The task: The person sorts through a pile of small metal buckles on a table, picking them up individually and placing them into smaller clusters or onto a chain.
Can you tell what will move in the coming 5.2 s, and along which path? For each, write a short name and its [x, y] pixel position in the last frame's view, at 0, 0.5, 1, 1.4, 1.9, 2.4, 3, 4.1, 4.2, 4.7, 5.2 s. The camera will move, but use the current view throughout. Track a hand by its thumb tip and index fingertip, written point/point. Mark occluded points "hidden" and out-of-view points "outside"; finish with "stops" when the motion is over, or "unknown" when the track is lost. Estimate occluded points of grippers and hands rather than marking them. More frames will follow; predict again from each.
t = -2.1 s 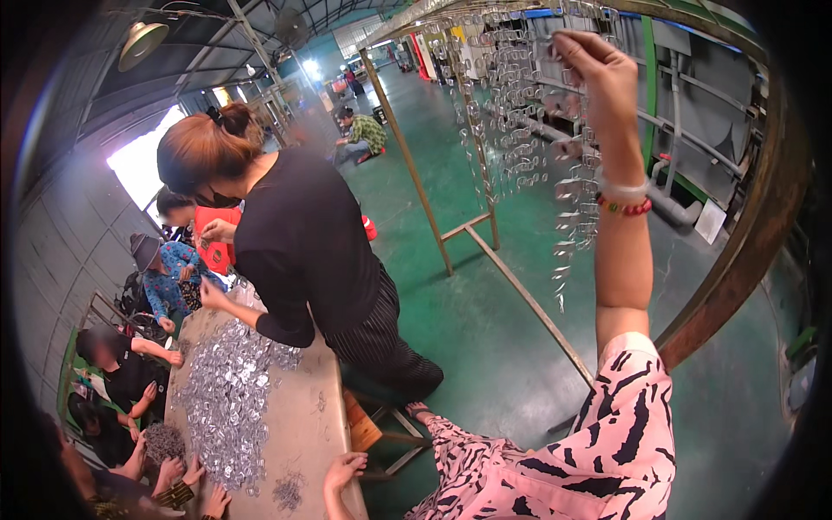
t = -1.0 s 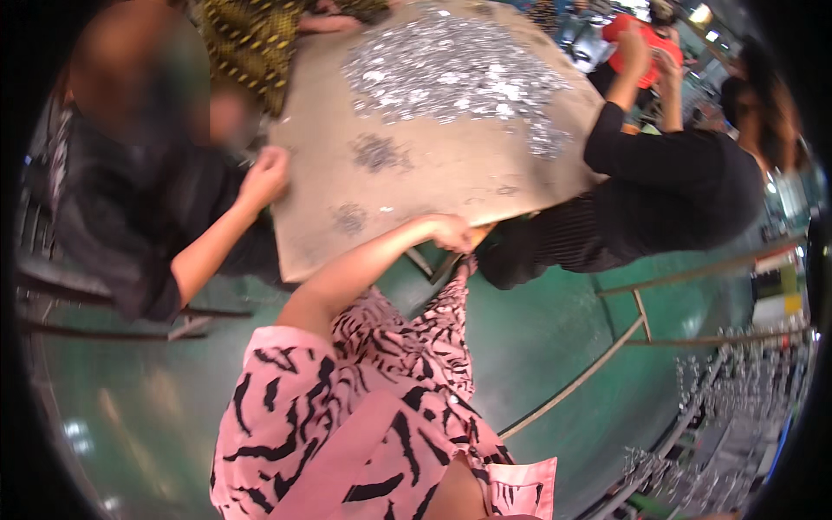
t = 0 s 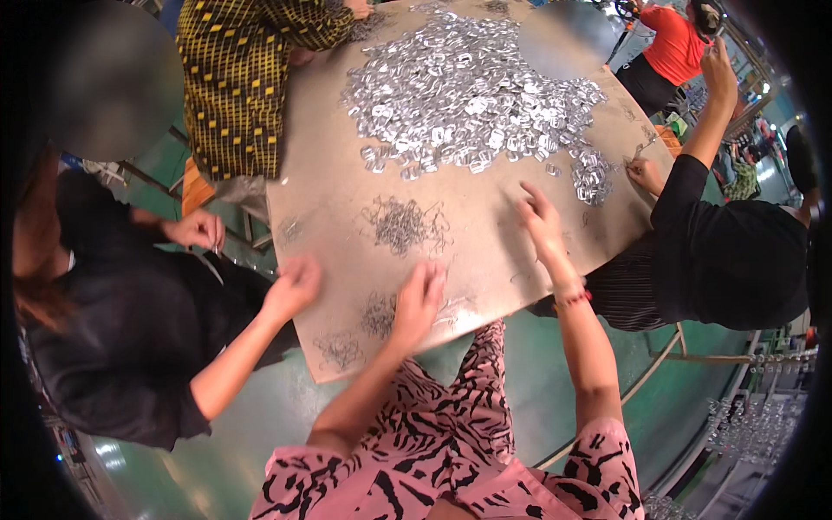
chain of metal buckles and wire hooks: hidden [486, 168] [464, 301] [462, 303] [460, 309] [457, 329] [501, 325] [517, 352] [509, 354] [526, 347] [506, 342]
left hand: [440, 278]/[441, 277] [426, 313]/[426, 310] [450, 308]/[447, 301] [454, 296]/[451, 290] [444, 319]/[446, 313] [448, 331]/[447, 320] [492, 342]/[489, 331] [437, 229]/[439, 221] [476, 292]/[478, 285] [515, 356]/[515, 345] [506, 344]/[507, 339]
right hand: [518, 204]/[519, 187] [486, 173]/[488, 163] [464, 303]/[459, 288] [469, 309]/[463, 294] [451, 162]/[456, 147] [483, 184]/[479, 176] [515, 328]/[520, 317] [527, 357]/[532, 350] [521, 358]/[526, 351] [526, 355]/[536, 353] [573, 300]/[581, 262]

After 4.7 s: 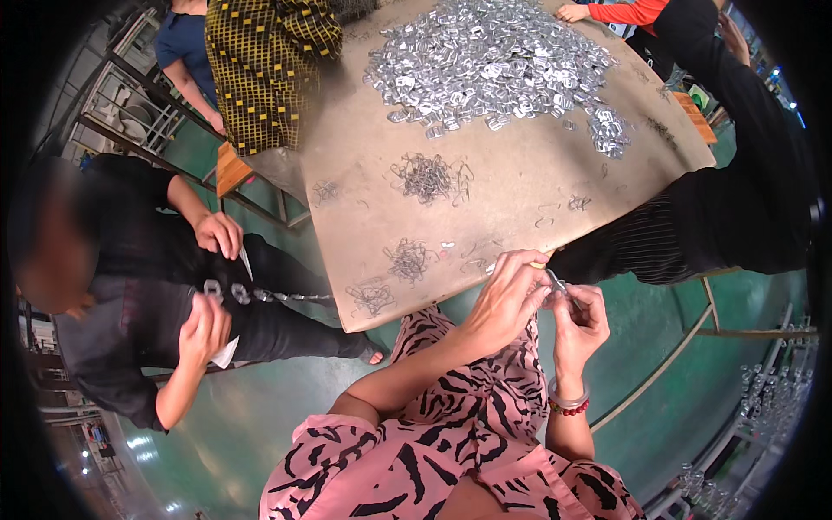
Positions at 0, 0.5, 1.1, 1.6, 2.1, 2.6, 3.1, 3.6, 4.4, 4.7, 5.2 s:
chain of metal buckles and wire hooks: [555, 282] [535, 278] hidden hidden hidden [518, 335] [527, 300] [547, 292] [548, 292] [551, 297] [556, 295]
small cluster of metal buckles: hidden hidden [551, 96] [533, 138] [524, 158] stops
left hand: [545, 290]/[544, 278] [536, 280]/[536, 275] [528, 332]/[535, 320] [531, 322]/[529, 308] [526, 346]/[525, 339] [513, 336]/[515, 333] [521, 305]/[524, 299] [535, 312]/[532, 304] [450, 174]/[450, 167] [439, 162]/[436, 158] [546, 300]/[546, 292]
right hand: [557, 294]/[566, 291] [598, 234]/[603, 200] [536, 81]/[563, 72] [527, 130]/[534, 116] [535, 142]/[536, 126] [549, 181]/[550, 174] [544, 282]/[543, 260] [558, 300]/[562, 287] stops

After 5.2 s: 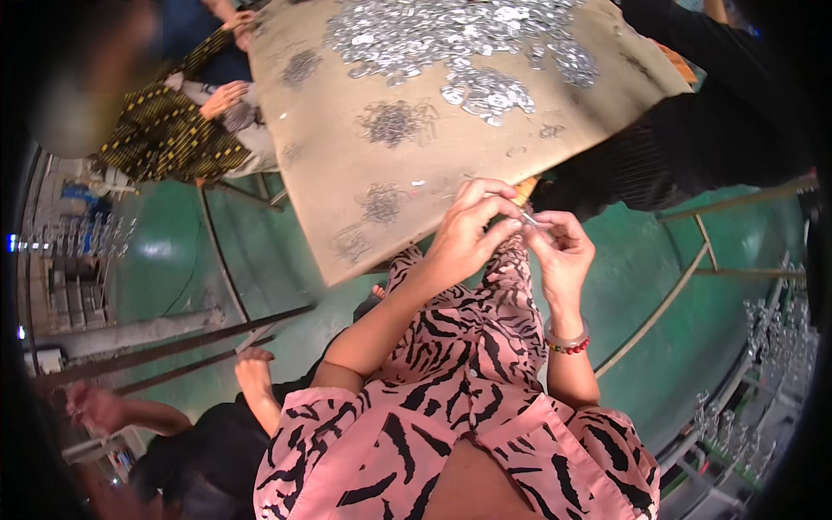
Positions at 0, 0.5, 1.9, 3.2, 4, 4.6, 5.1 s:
chain of metal buckles and wire hooks: [526, 218] [522, 214] [484, 209] [512, 210] [521, 212] [487, 206] [488, 203]
left hand: [515, 224]/[514, 216] [514, 227]/[515, 218] [481, 216]/[479, 209] [438, 132]/[434, 128] [512, 210]/[510, 199] [480, 202]/[480, 194] [485, 196]/[486, 188]
right hand: [528, 226]/[536, 216] [525, 222]/[530, 211] [493, 127]/[492, 122] [522, 216]/[524, 202] [521, 214]/[527, 202] [502, 111]/[514, 110] [505, 160]/[504, 141]

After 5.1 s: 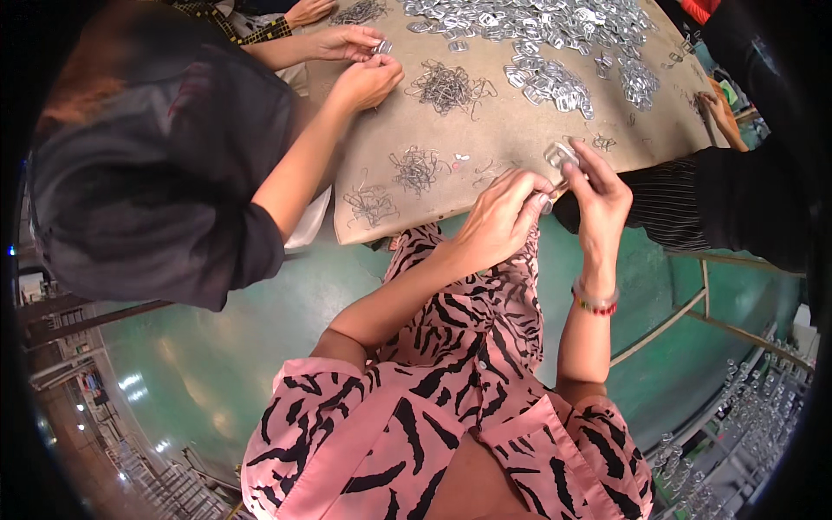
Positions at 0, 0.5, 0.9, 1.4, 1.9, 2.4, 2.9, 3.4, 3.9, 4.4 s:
chain of metal buckles and wire hooks: [543, 204] [553, 194] [552, 216] [570, 229] [558, 239] [554, 229] [557, 229] [565, 227] [549, 227] [556, 230]
left hand: [542, 196]/[546, 188] [529, 190]/[529, 173] [475, 126]/[474, 122] [486, 101]/[490, 82] [478, 83]/[468, 63] [500, 105]/[505, 104] [521, 130]/[522, 127] [560, 230]/[559, 216] [543, 219]/[544, 217] [550, 228]/[551, 220]
right hand: [567, 165]/[571, 145] [571, 201]/[579, 185] [568, 230]/[574, 218] [581, 236]/[588, 224] [574, 246]/[582, 231] [572, 240]/[579, 226] [567, 234]/[576, 220] [565, 232]/[573, 223] [578, 109]/[580, 95] [568, 112]/[571, 100]

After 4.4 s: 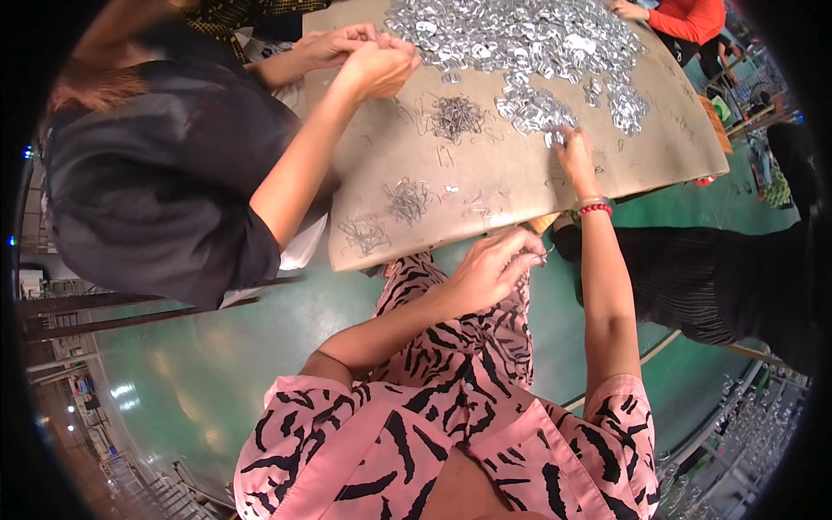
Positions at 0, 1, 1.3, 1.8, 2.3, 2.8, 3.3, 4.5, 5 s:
chain of metal buckles and wire hooks: [538, 260] [548, 233] [544, 240] [537, 236] [548, 241] [527, 250] [525, 246] [507, 264] [527, 247]
left hand: [532, 259]/[533, 251] [538, 247]/[537, 239] [529, 258]/[530, 249] [472, 143]/[469, 139] [540, 246]/[540, 237] [522, 240]/[524, 235] [522, 241]/[523, 236] [425, 160]/[432, 156] [491, 194]/[491, 189]
right hand: [555, 142]/[558, 130] [558, 237]/[565, 221] [557, 248]/[565, 236] [552, 246]/[557, 234] [548, 248]/[554, 238] [578, 193]/[581, 182] [588, 139]/[587, 131] [530, 268]/[535, 257] [540, 249]/[544, 236]

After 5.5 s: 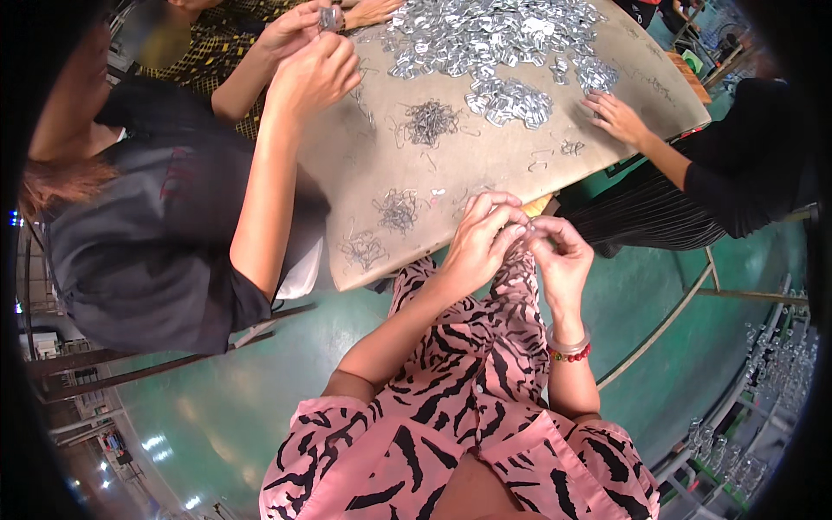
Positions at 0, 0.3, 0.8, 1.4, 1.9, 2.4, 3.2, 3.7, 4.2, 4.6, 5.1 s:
chain of metal buckles and wire hooks: [528, 227] [503, 239] [512, 243] [539, 212] [510, 251] [531, 248] [536, 253] [518, 252] [508, 256] [530, 229] [534, 238]
left hand: [519, 228]/[519, 221] [503, 227]/[506, 224] [507, 236]/[509, 235] [528, 231]/[528, 224] [446, 181]/[451, 168] [429, 159]/[429, 153] [530, 249]/[531, 241] [513, 248]/[512, 242] [514, 250]/[512, 245] [517, 244]/[518, 234] [490, 186]/[489, 176]
right hand: [530, 234]/[531, 224] [552, 181]/[549, 172] [559, 116]/[555, 107] [549, 218]/[555, 202] [539, 250]/[542, 238] [549, 248]/[555, 238] [547, 253]/[549, 245] [525, 120]/[535, 118] [539, 132]/[546, 123] [545, 233]/[550, 217] [556, 247]/[563, 239]

